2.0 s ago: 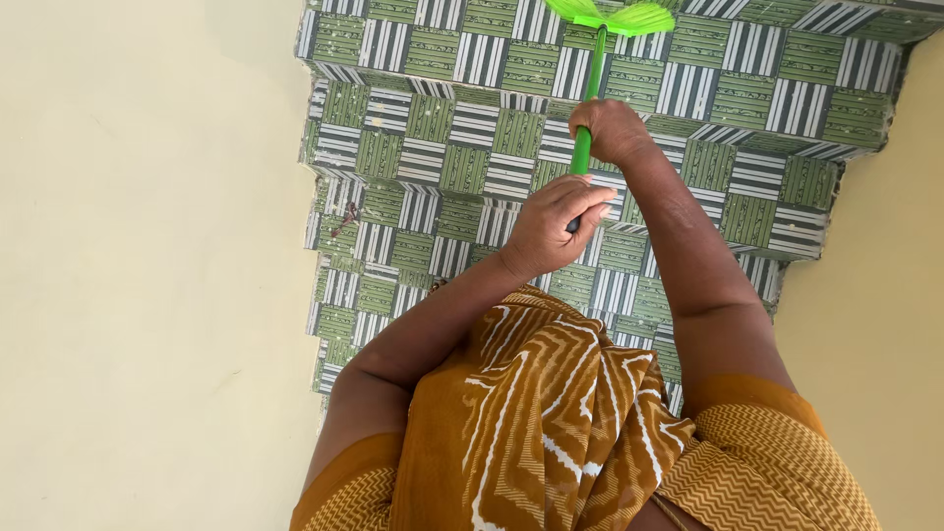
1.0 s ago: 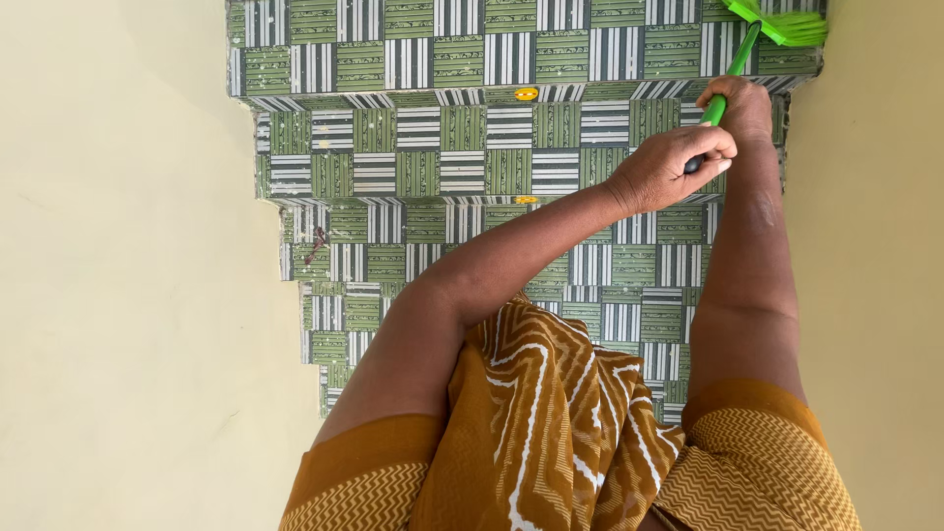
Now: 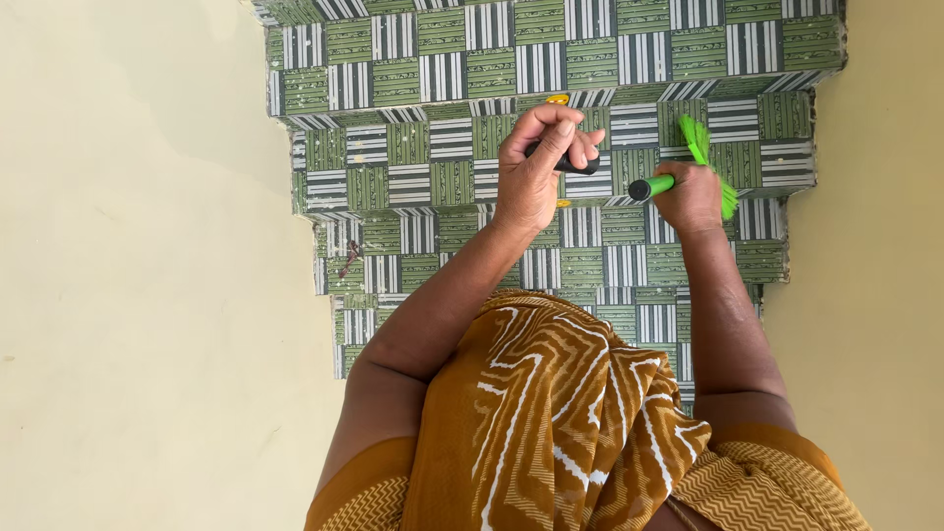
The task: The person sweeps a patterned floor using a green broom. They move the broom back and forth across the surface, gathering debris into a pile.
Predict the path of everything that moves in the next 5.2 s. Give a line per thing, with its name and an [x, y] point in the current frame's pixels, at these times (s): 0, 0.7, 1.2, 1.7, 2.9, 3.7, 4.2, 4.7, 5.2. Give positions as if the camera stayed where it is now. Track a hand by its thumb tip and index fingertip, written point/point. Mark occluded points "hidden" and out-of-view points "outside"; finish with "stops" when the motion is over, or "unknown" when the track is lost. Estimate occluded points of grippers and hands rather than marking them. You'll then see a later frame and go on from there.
green broom: [679, 178] [612, 165] [595, 180] [598, 179] [721, 161] [418, 209] [532, 239] [730, 183] [636, 181]
left hand: [570, 125]/[582, 122] [583, 143]/[575, 130] [576, 209]/[567, 177] [571, 110]/[538, 105] [656, 186]/[651, 168] [438, 260]/[420, 255] [471, 339]/[461, 321] [697, 233]/[699, 212] [566, 236]/[565, 227]
right hand: [660, 179]/[656, 174] [591, 164]/[598, 161] [553, 164]/[560, 127] [570, 151]/[574, 151] [665, 172]/[680, 152] [425, 233]/[429, 228] [517, 247]/[519, 237] [699, 190]/[701, 177] [600, 194]/[602, 191]

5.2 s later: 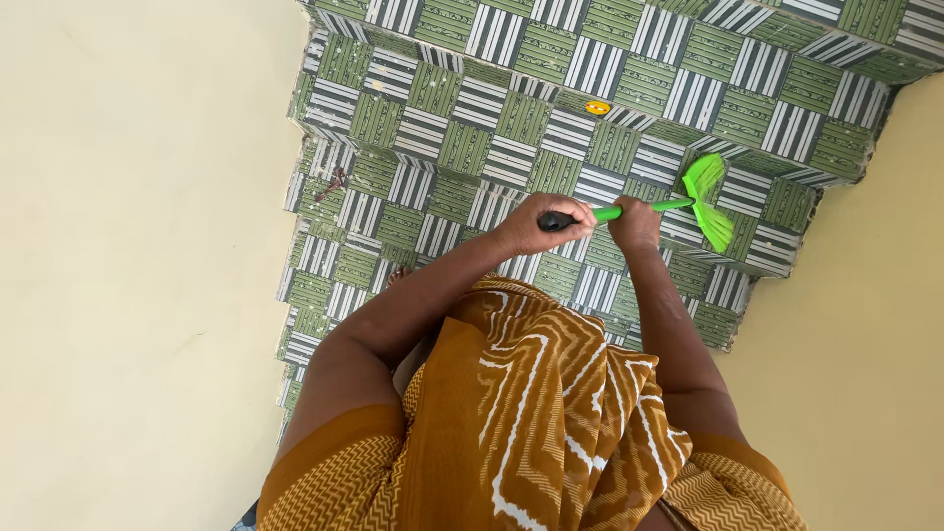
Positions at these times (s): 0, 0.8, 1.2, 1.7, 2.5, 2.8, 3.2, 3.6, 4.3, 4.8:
green broom: [656, 207] [438, 125] [389, 139] [451, 141] [493, 170] [491, 169] [476, 144] [463, 130] [462, 169] [499, 155]
left hand: [589, 236]/[589, 228] [411, 192]/[402, 190] [407, 212]/[384, 217] [449, 268]/[425, 247] [494, 274]/[480, 259] [493, 274]/[477, 264] [475, 253]/[458, 238] [446, 243]/[431, 232] [418, 297]/[403, 275] [475, 258]/[467, 243]
right hand: [612, 212]/[614, 210] [417, 163]/[418, 161] [393, 187]/[388, 179] [443, 188]/[449, 182] [479, 213]/[481, 203] [475, 209]/[481, 204] [459, 195]/[467, 190] [460, 184]/[461, 179] [464, 230]/[459, 215] [486, 199]/[492, 188]

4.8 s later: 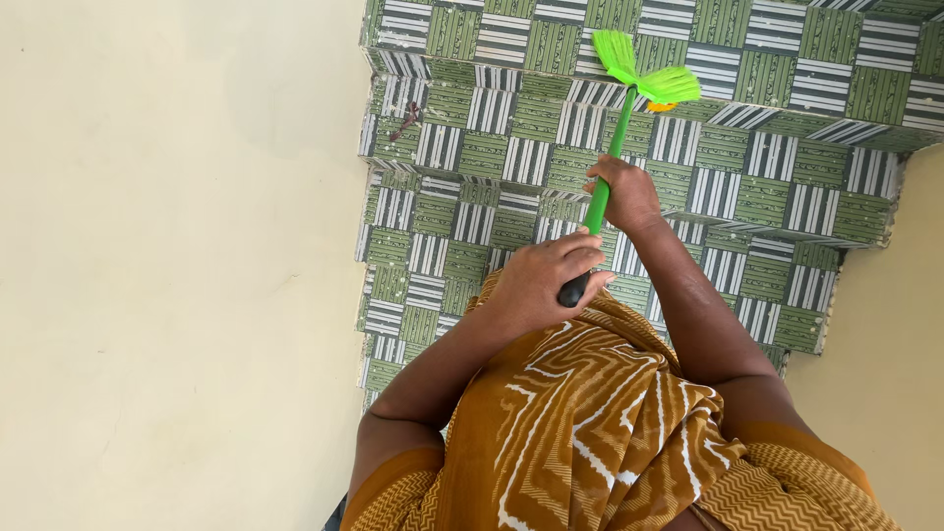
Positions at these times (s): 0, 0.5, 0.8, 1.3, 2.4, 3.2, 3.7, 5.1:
green broom: [614, 152] [626, 227] [748, 234] [821, 154] [836, 184] [582, 185] [748, 216] [716, 171]
left hand: [610, 283]/[597, 265] [572, 354]/[561, 323] [671, 293]/[668, 264] [785, 190]/[784, 179] [782, 207]/[787, 192] [588, 257]/[569, 244] [682, 271]/[679, 253] [731, 266]/[735, 234]
right hand: [585, 190]/[591, 177] [587, 255]/[588, 247] [698, 244]/[699, 239] [774, 166]/[773, 158] [778, 192]/[790, 188] [554, 212]/[552, 208] [696, 226]/[698, 223] [685, 184]/[683, 181]

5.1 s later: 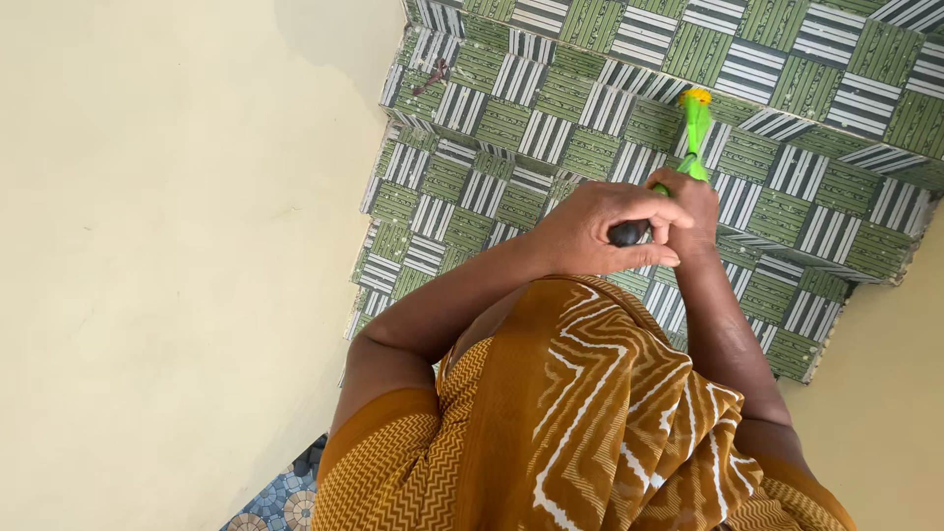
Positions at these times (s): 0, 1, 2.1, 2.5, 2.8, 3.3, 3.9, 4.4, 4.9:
green broom: [679, 177] [482, 180] [623, 133] [578, 74] [594, 45] [572, 99] [595, 91] [567, 90] [556, 95]
left hand: [670, 262]/[679, 230] [606, 252]/[583, 248] [585, 160]/[574, 150] [591, 152]/[568, 135] [625, 167]/[610, 139] [619, 226]/[599, 205] [616, 223]/[604, 210] [601, 208]/[603, 201] [589, 199]/[583, 191]
right hand: [651, 192]/[650, 189] [513, 214]/[499, 197] [585, 158]/[582, 149] [550, 122]/[548, 117] [580, 101]/[577, 97] [562, 146]/[560, 143] [582, 139]/[582, 133] [563, 130]/[562, 130] [556, 147]/[554, 141]

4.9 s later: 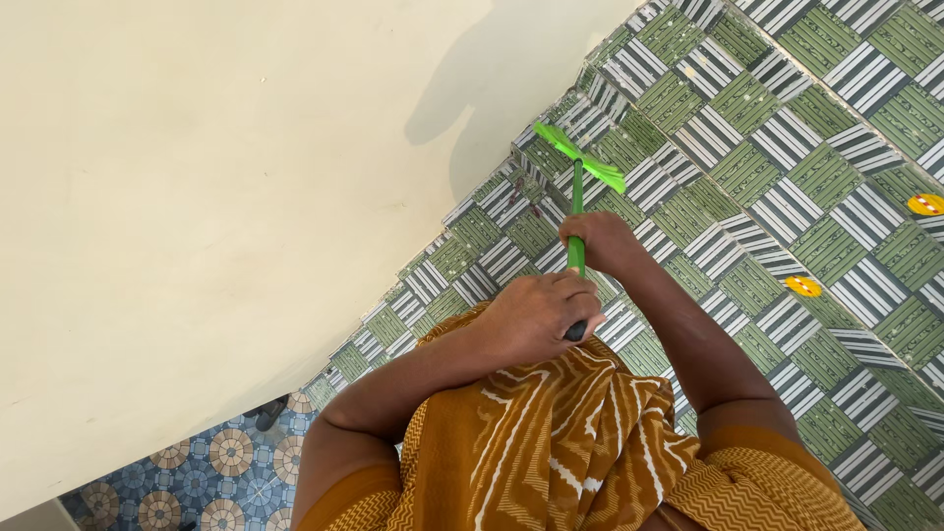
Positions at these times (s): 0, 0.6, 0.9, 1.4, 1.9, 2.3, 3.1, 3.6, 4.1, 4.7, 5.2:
green broom: [577, 208] [605, 184] [612, 181] [599, 166] [604, 163] [567, 213] [564, 213] [551, 181] [589, 168] [556, 211] [708, 282]
left hand: [589, 319]/[583, 310] [605, 297]/[600, 287] [599, 296]/[593, 289] [605, 272]/[607, 263] [597, 253]/[591, 247] [578, 325]/[579, 318] [570, 349]/[575, 341] [548, 264]/[544, 263] [582, 264]/[574, 253] [601, 308]/[567, 304] [640, 260]/[648, 255]
right hand: [574, 248]/[572, 243] [595, 220]/[594, 219] [595, 216]/[596, 213] [592, 202]/[591, 199] [580, 204]/[585, 196] [567, 246]/[566, 243] [560, 247]/[559, 246] [540, 215]/[542, 209] [577, 206]/[581, 201] [544, 241]/[550, 237] [662, 267]/[673, 268]

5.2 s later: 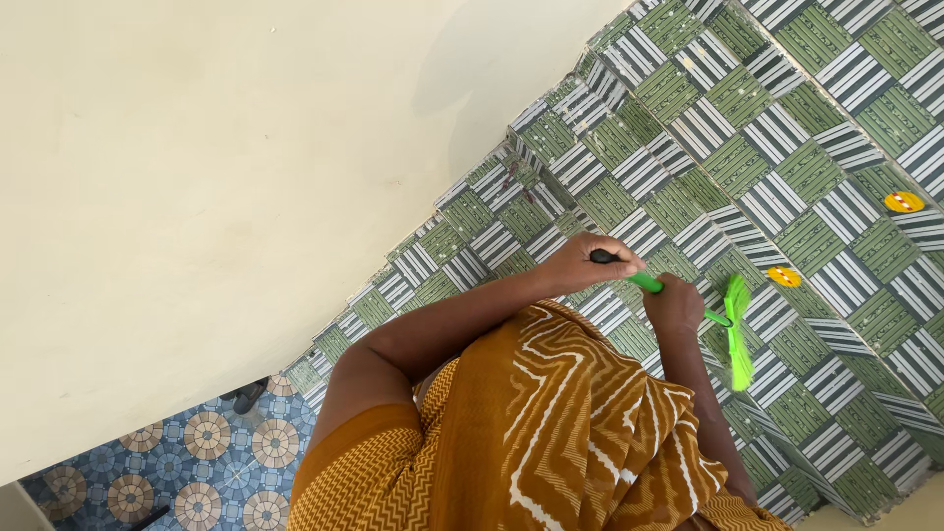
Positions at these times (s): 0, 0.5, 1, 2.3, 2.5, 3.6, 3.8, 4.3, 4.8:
green broom: [690, 304] [611, 201] [554, 176] [603, 169] [572, 173] [675, 303] [658, 260] [568, 166] [572, 190]
left hand: [632, 274]/[639, 271] [567, 221]/[573, 214] [581, 241]/[577, 235] [626, 248]/[633, 213] [560, 230]/[558, 207] [628, 282]/[640, 271] [599, 250]/[606, 241] [559, 210]/[551, 208] [568, 273]/[549, 273]
right hand: [646, 289]/[656, 290] [571, 222]/[579, 213] [541, 213]/[540, 206] [591, 208]/[592, 203] [548, 207]/[550, 200] [631, 288]/[633, 286] [606, 259]/[608, 256] [532, 203]/[537, 198] [540, 239]/[546, 235]

